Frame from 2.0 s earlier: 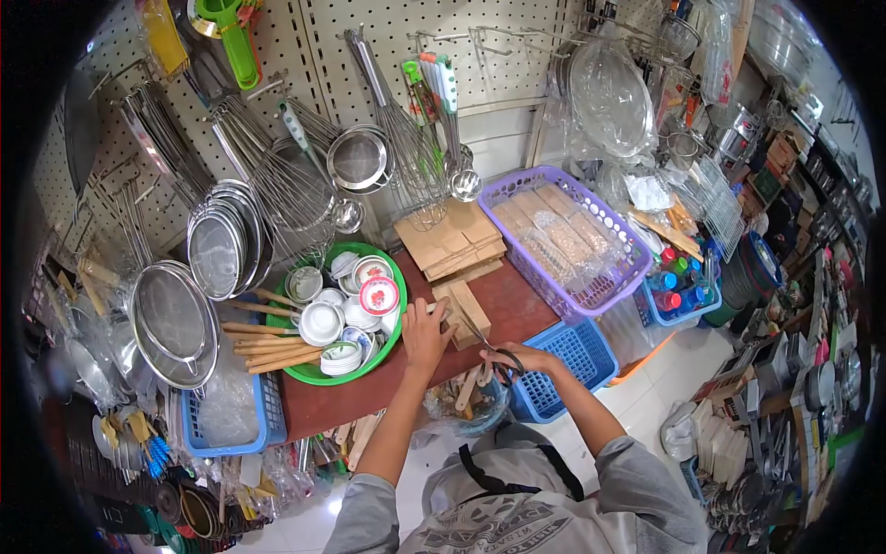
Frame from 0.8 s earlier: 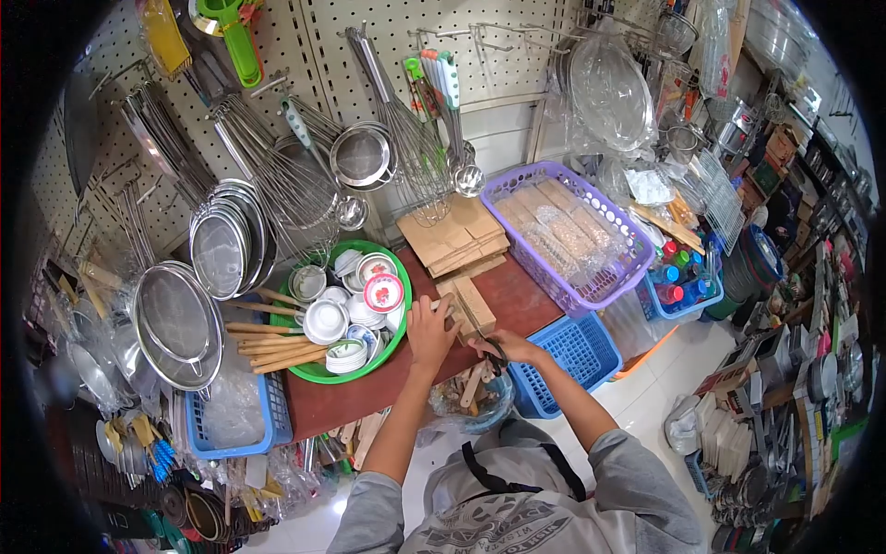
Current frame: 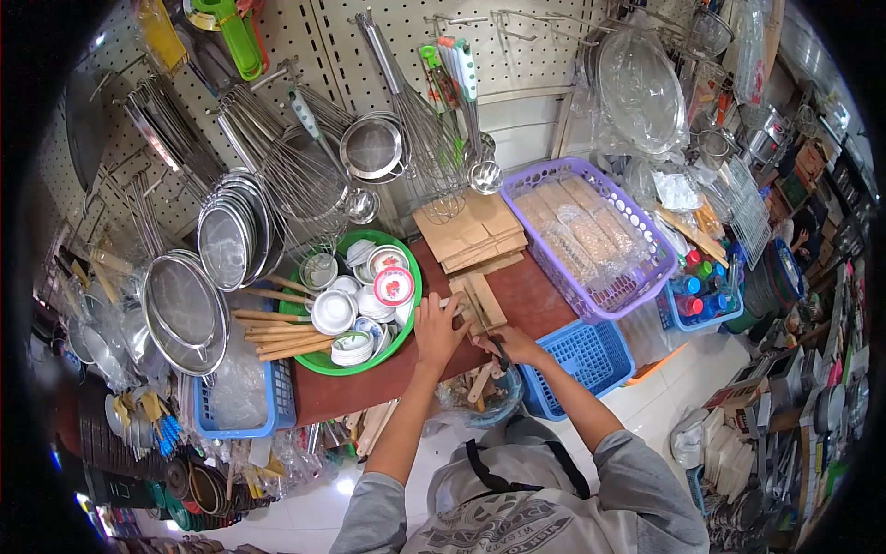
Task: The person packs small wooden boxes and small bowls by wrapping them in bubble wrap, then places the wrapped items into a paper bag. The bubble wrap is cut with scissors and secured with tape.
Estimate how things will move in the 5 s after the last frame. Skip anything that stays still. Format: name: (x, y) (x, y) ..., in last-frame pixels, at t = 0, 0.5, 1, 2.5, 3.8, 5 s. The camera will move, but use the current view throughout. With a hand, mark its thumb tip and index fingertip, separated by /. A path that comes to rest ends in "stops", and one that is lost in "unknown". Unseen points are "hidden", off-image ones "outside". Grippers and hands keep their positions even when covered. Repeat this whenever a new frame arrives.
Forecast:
black-handled scissors: (490, 337) (507, 327) (532, 301) hidden hidden hidden
roll of clear tape: (448, 307) (451, 313) (449, 311) (432, 335) (439, 337) (439, 337)
left hand: (467, 322)/(460, 295) (469, 323)/(459, 295) (471, 322)/(442, 293) (470, 324)/(453, 308) (477, 303)/(455, 311) (475, 307)/(454, 311)
right hand: (474, 340)/(484, 349) (499, 337)/(509, 354) (519, 317)/(535, 320) (479, 300)/(490, 289) stops

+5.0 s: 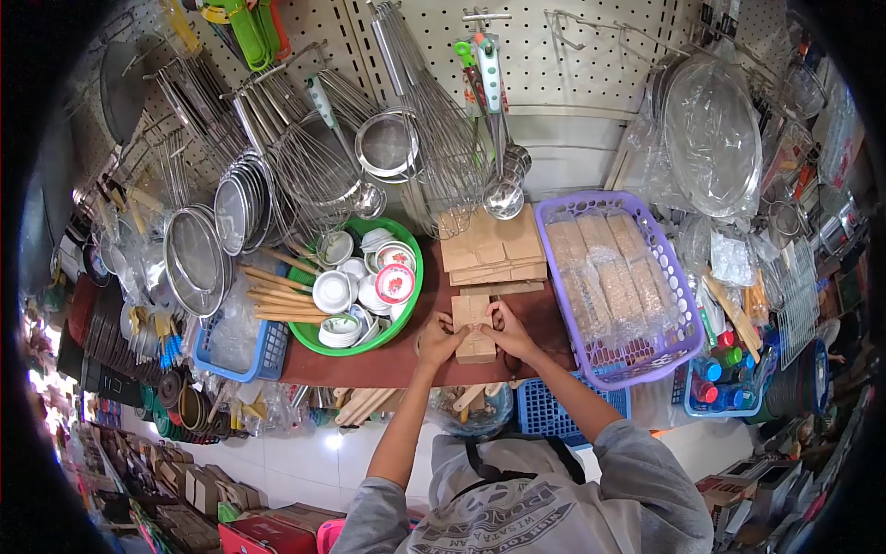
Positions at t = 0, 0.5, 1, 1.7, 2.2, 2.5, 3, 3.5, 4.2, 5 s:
sheet of bubble wrap: (235, 334) (235, 334) (235, 334) (235, 334) (235, 334) (229, 328) (220, 336) (216, 343) (256, 374) (388, 387)
left hand: (470, 328)/(450, 324) (458, 330)/(444, 318) (366, 372)/(363, 364) (231, 384)/(226, 379) (216, 358)/(205, 347) (215, 347)/(203, 337) (198, 344)/(205, 350) (186, 362)/(195, 355) (217, 378)/(223, 366) (339, 362)/(337, 337)
right hand: (479, 326)/(488, 313) (489, 329)/(491, 319) (385, 373)/(381, 366) (245, 381)/(233, 370) (237, 357)/(236, 336) (223, 338)/(224, 332) (212, 353)/(208, 327) (221, 331)/(216, 323) (275, 369)/(268, 374) (396, 359)/(409, 308)

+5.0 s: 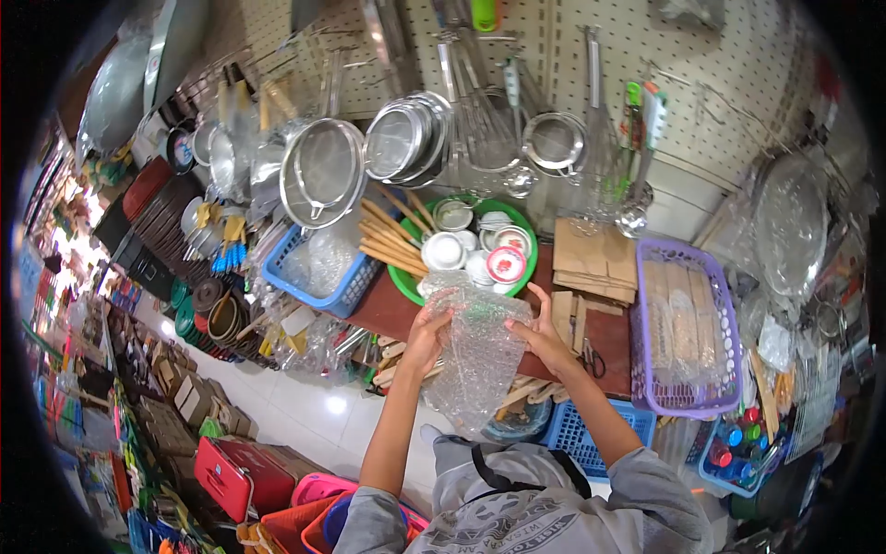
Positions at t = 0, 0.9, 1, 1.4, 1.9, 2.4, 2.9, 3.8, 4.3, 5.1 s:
small brown cardboard box: (566, 321) (566, 321) (566, 321) (557, 324) (552, 325) (555, 326) (552, 337) (615, 317) (559, 355) (564, 359)
sheet of bubble wrap: (475, 353) (538, 326) (543, 333) (543, 339) (544, 346) (542, 344) (535, 349) (553, 323) (561, 297) (564, 302)
left hand: (450, 312)/(453, 289) (521, 286)/(538, 282) (526, 290)/(540, 288) (529, 296)/(536, 297) (543, 315)/(536, 311) (550, 339)/(541, 325) (544, 360)/(535, 347) (542, 309)/(544, 307) (554, 295)/(552, 295) (522, 348)/(520, 318)
right hand: (508, 324)/(528, 285) (592, 326)/(596, 319) (580, 327)/(588, 319) (563, 327)/(579, 317) (559, 332)/(577, 314) (559, 337)/(577, 319) (553, 350)/(575, 320) (615, 326)/(627, 280) (565, 362)/(550, 329) (568, 361)/(554, 338)

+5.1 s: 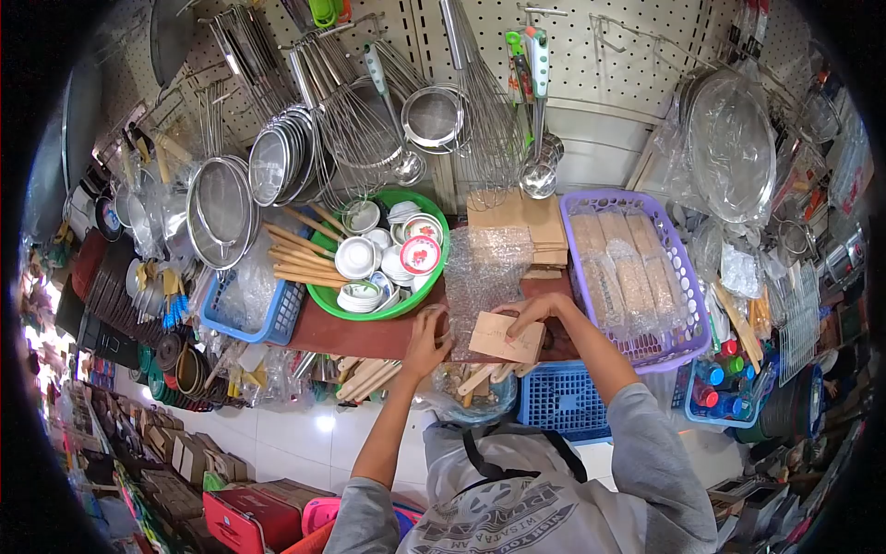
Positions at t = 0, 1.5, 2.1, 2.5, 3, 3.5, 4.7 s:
left hand: (454, 338)/(445, 308) (454, 364)/(451, 348) (453, 365)/(451, 344) (468, 373)/(459, 323) (472, 362)/(468, 318) (470, 363)/(478, 320) (472, 379)/(470, 325)
right hand: (507, 340)/(491, 318) (507, 347)/(484, 318) (494, 347)/(469, 322) (495, 346)/(468, 321) (494, 343)/(478, 321) (498, 340)/(490, 320) (510, 304)/(505, 287)

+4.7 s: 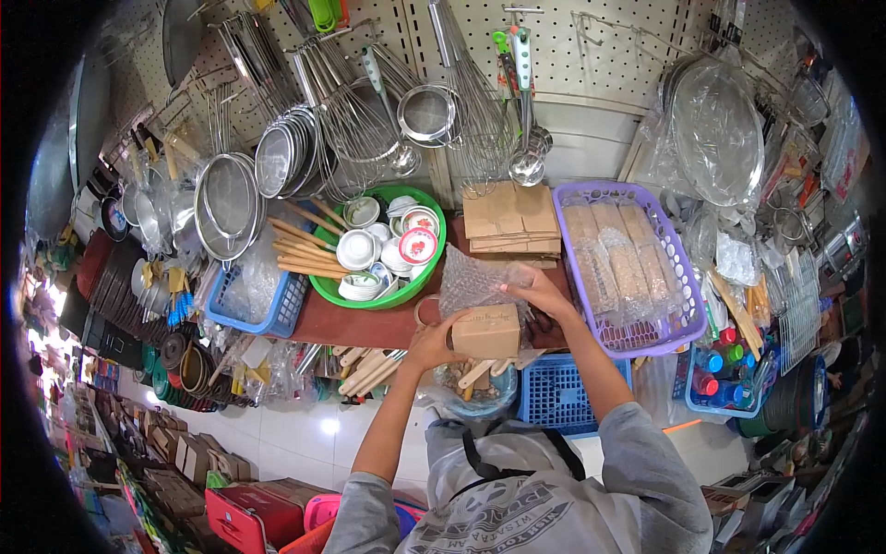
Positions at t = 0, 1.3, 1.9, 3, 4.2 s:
small brown cardboard box: (486, 332) (475, 317) (475, 308) (494, 313) (608, 311)
sheet of bubble wrap: (479, 281) (472, 313) (471, 305) (494, 310) (615, 310)
left hand: (469, 364)/(466, 311) (469, 336)/(462, 312) (467, 315)/(455, 301) (468, 302)/(485, 284) (575, 326)/(609, 270)
right hand: (503, 289)/(498, 273) (497, 346)/(486, 328) (490, 328)/(484, 312) (502, 303)/(502, 294) (632, 294)/(624, 287)

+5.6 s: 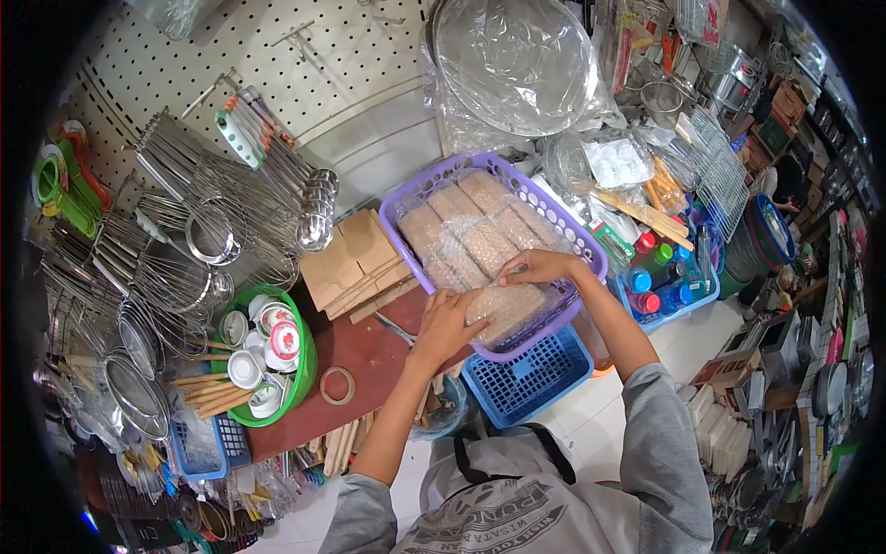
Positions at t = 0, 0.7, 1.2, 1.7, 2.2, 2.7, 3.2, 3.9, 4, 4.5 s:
left hand: (491, 321)/(477, 290) (497, 322)/(484, 296) (483, 314)/(483, 304) (486, 314)/(484, 297) (486, 310)/(478, 310) (489, 310)/(479, 311) (491, 309)/(487, 301) (489, 315)/(481, 304) (488, 319)/(480, 305) (403, 347)/(398, 334)
right hand: (504, 285)/(500, 283) (508, 286)/(503, 283) (508, 295)/(506, 289) (504, 294)/(508, 287) (511, 285)/(517, 282) (511, 285)/(510, 277) (513, 291)/(510, 290) (517, 287)/(513, 283) (518, 287)/(514, 283) (436, 304)/(433, 299)

